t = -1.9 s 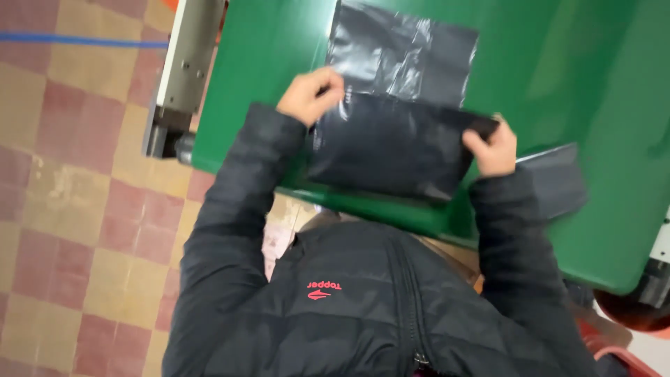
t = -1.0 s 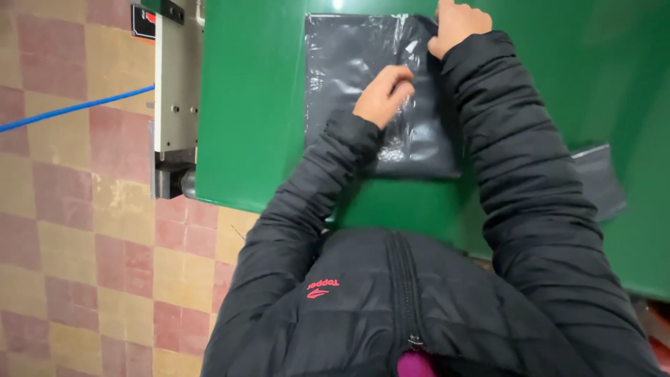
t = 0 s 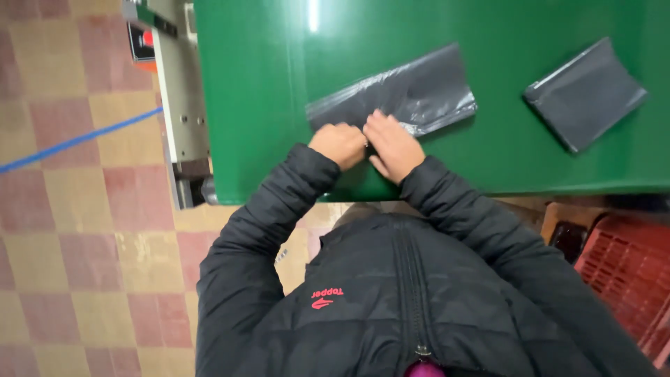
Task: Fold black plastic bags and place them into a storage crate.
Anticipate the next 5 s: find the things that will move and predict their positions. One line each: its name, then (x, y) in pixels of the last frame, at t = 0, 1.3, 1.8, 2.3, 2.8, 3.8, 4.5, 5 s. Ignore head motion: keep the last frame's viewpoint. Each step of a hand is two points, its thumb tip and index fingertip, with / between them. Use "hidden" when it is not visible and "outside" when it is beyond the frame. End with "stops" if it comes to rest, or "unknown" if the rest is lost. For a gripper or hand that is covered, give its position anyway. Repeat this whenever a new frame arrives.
black plastic bag: (396, 96) (571, 70) (567, 85) outside (631, 237) outside hidden hidden
black plastic bag: (585, 94) (622, 73) (630, 92) outside outside hidden hidden hidden
black plastic bag: hidden hidden hidden hidden hidden hidden (584, 45) (569, 58)
left hand: (361, 148)/(355, 145) (555, 46)/(537, 39) (557, 65)/(540, 44) outside (632, 223)/(646, 208) (560, 203)/(545, 199) (526, 193)/(526, 169) (527, 177)/(539, 138)
right hand: (381, 155)/(371, 126) (587, 83)/(632, 68) (592, 100)/(643, 77) outside (634, 263)/(641, 255) (656, 223)/outside (635, 125)/(663, 113) (622, 118)/(659, 112)

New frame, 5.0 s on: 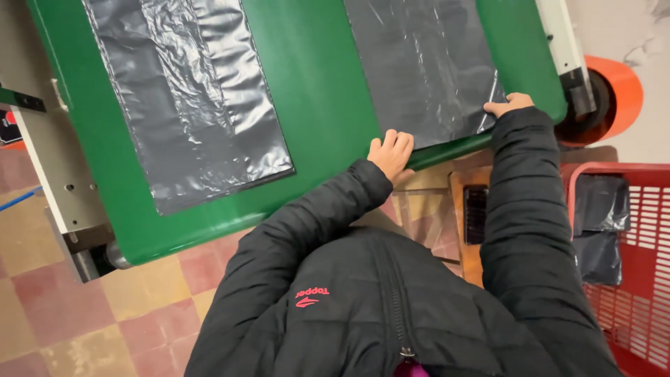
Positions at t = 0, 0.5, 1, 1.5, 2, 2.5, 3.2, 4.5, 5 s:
black plastic bag: (424, 61) (422, 80) (386, 53) (383, 39) (375, 56) (386, 70) (386, 83) (393, 139) (393, 139)
black plastic bag: (188, 89) (188, 89) (188, 89) (188, 89) (188, 89) (188, 89) (188, 89) (188, 89) (235, 125)
left hand: (411, 171)/(409, 135) (404, 186)/(402, 175) outside outside (300, 32)/(347, 29) (331, 82)/(313, 53) (343, 130)/(341, 102) (318, 157)/(290, 134) (279, 175)/(273, 171)
right hand: (485, 105)/(510, 95) (540, 124)/(527, 122) outside outside (417, 36)/(421, 34) (426, 101)/(425, 94) (383, 96)/(394, 54) (338, 147)/(329, 130) (289, 168)/(276, 149)

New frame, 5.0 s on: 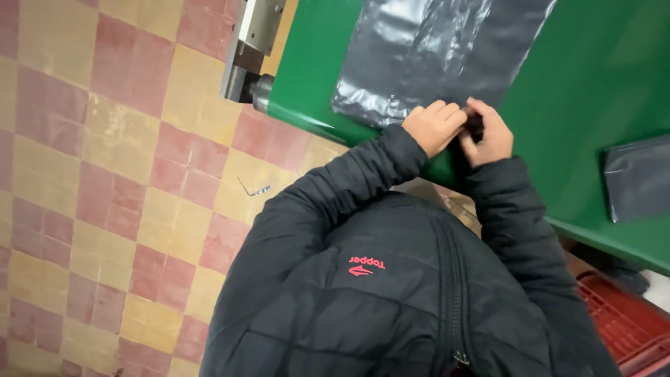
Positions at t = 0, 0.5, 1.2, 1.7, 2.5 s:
black plastic bag: (440, 47) (486, 53) (477, 23) (472, 26) (480, 96)
left hand: (454, 128)/(456, 121) (427, 16)/(428, 11) outside outside (416, 120)/(414, 116)
right hand: (463, 128)/(471, 101) (567, 87)/(578, 85) outside (525, 43)/(532, 37) (416, 140)/(417, 124)

